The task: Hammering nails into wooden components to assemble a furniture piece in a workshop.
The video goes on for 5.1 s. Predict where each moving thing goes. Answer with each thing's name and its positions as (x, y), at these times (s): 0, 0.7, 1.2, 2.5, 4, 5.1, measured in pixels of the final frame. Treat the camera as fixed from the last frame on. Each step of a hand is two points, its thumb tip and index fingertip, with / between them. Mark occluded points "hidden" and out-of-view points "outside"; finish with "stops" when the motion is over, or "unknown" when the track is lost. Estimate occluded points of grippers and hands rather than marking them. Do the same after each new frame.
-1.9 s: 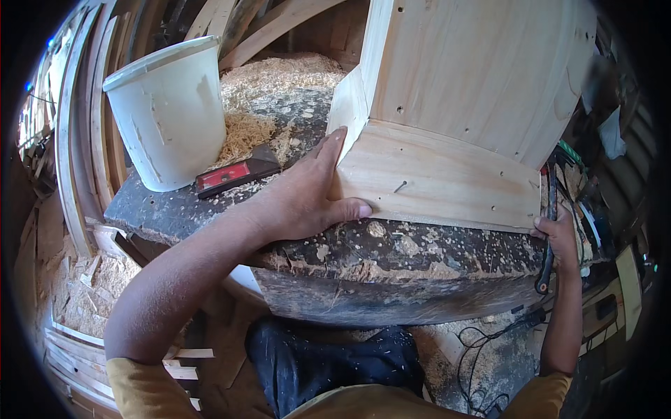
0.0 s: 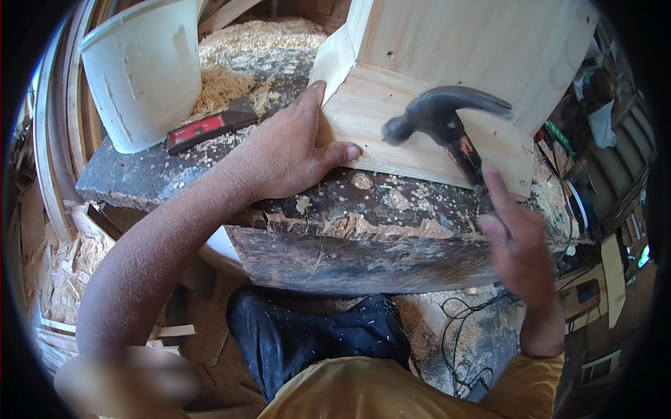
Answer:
claw hammer: (461, 152) (448, 148) (597, 199) (571, 218) (497, 145) (567, 231)
right hand: (522, 218)/(528, 190) (482, 204)/(478, 159) (580, 232)/(599, 199) (554, 253)/(573, 228) (500, 192)/(516, 151) (556, 260)/(573, 233)

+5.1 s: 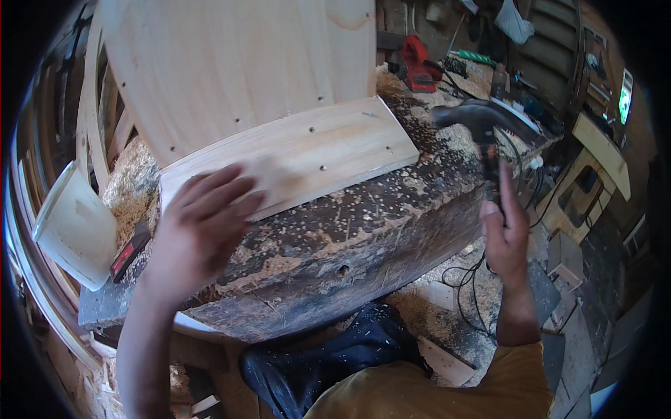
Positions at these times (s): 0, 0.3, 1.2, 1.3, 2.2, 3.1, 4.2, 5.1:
claw hammer: (490, 162) (441, 173) (460, 160) (428, 169) (483, 251) (519, 290) (496, 344) (466, 352)
orange tin can: (136, 397) (136, 397) (136, 397) (136, 397) (136, 397) (136, 397) (162, 404) (105, 273)
left hand: (246, 227)/(255, 192) (320, 199)/(346, 175) (321, 198)/(347, 173) (325, 198)/(346, 171) (273, 262)/(254, 205) (179, 268)/(177, 265) (176, 409)/(175, 409) (122, 337)/(129, 339)
right hand: (493, 202)/(499, 159) (454, 213)/(456, 179) (465, 204)/(470, 166) (452, 208)/(444, 171) (491, 277)/(490, 279) (550, 313)/(560, 314) (521, 355)/(537, 342) (485, 364)/(495, 360)

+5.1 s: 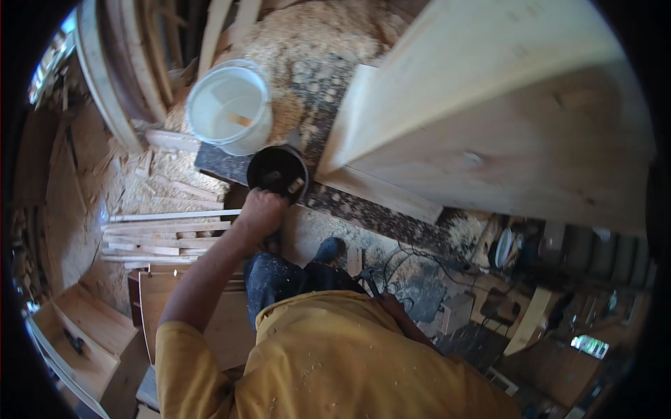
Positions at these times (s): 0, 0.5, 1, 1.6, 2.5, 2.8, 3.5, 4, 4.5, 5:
claw hammer: (373, 287) (382, 315) (361, 319) (400, 277) (373, 307) (389, 313) (372, 316) (379, 306) (418, 268) (468, 219)
orange tin can: (278, 174) (259, 164) (256, 165) (283, 172) stops
small steel nail: hidden hidden hidden hidden hidden hidden hidden (296, 182) (332, 218) (358, 173)
left hand: (279, 214)/(278, 213) (256, 172)/(258, 166) (260, 168)/(269, 161) (347, 206)/(369, 204) (278, 186)/(283, 180) (274, 172)/(276, 166) (287, 182)/(288, 178) (291, 190)/(298, 184) (334, 222)/(336, 220) (357, 177)/(355, 173)
right hand: (373, 299)/(376, 302) (373, 317)/(373, 322) (354, 323)/(353, 327) (390, 278)/(383, 279) (361, 309)/(356, 312) (377, 314)/(370, 318) (355, 317)/(350, 321) (363, 307)/(360, 312) (414, 285)/(418, 288) (467, 247)/(470, 243)

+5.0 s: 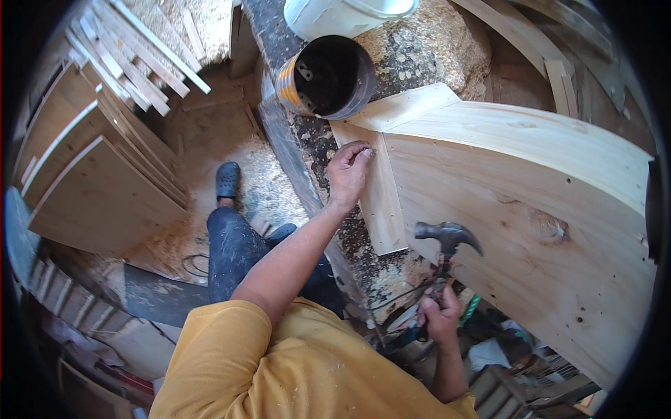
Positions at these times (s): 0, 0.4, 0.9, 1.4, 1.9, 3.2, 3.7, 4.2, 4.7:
claw hammer: (441, 272) (501, 223) (432, 192) (406, 182) (394, 176) (396, 178) (395, 210) (386, 187) (378, 236)
left hand: (367, 152)/(365, 147) (371, 147)/(369, 142) (372, 145)/(369, 143) (374, 148)/(371, 145) (376, 147)/(372, 146) (378, 153)/(373, 141) (371, 159)/(366, 132) (358, 154)/(359, 125) (362, 147)/(365, 113)
right hand: (424, 298)/(426, 295) (487, 267)/(495, 239) (457, 236)/(440, 212) (435, 225)/(415, 201) (428, 221)/(403, 197) (429, 219)/(403, 198) (415, 237)/(389, 230) (402, 228)/(395, 211) (378, 244)/(392, 244)

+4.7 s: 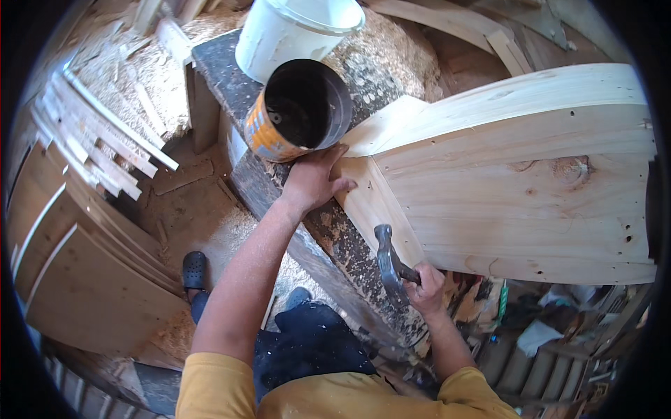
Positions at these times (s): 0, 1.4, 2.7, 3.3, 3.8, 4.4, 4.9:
claw hammer: (401, 269) (374, 258) (375, 258) (372, 329) (334, 362) (323, 374) (287, 369)
left hand: (355, 182)/(348, 145) (353, 187)/(343, 141) (348, 188)/(342, 143) (336, 160)/(336, 150) (297, 133)/(303, 127) (274, 126)/(272, 126) (262, 135)/(263, 136)
right hand: (404, 277)/(418, 273) (393, 254)/(409, 259) (393, 259)/(403, 260) (372, 343)/(372, 353) (336, 382)/(336, 390) (315, 389)/(310, 398) (276, 388)/(267, 392)

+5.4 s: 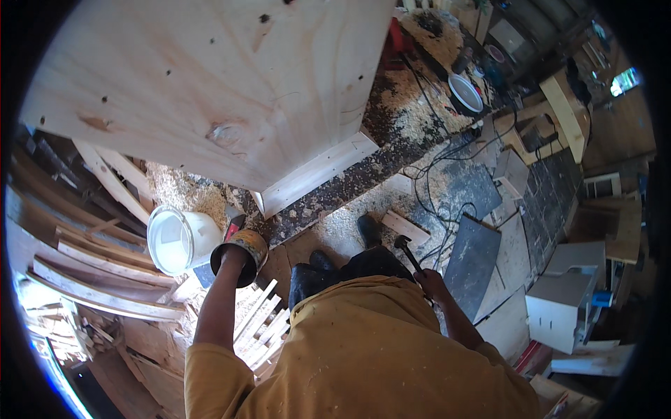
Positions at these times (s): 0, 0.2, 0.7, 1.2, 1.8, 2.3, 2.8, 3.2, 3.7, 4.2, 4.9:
claw hammer: (413, 262) (407, 258) (415, 240) (381, 207) (333, 202) (333, 186) (343, 214) (334, 179) (331, 182) (350, 206) (375, 205)
small steel nail: hidden hidden hidden hidden hidden (308, 197) (307, 191) (308, 191) (308, 192) (314, 187) (375, 140)
left hand: (246, 248)/(247, 244) (243, 249)/(245, 245) (221, 266)/(221, 264) (302, 196)/(303, 193) (310, 188)/(307, 185) (309, 190)/(312, 184) (301, 184)/(307, 183) (303, 184)/(308, 183) (304, 185)/(308, 184) (310, 192)/(315, 186) (373, 144)/(372, 141)
right hand: (414, 275)/(418, 280) (411, 273)/(416, 280) (413, 252)/(416, 257) (367, 215)/(367, 204) (318, 202)/(316, 199) (319, 193)/(319, 190) (323, 200)/(315, 198) (326, 193)/(316, 194) (318, 189)/(316, 191) (338, 205)/(333, 209) (361, 205)/(355, 209)

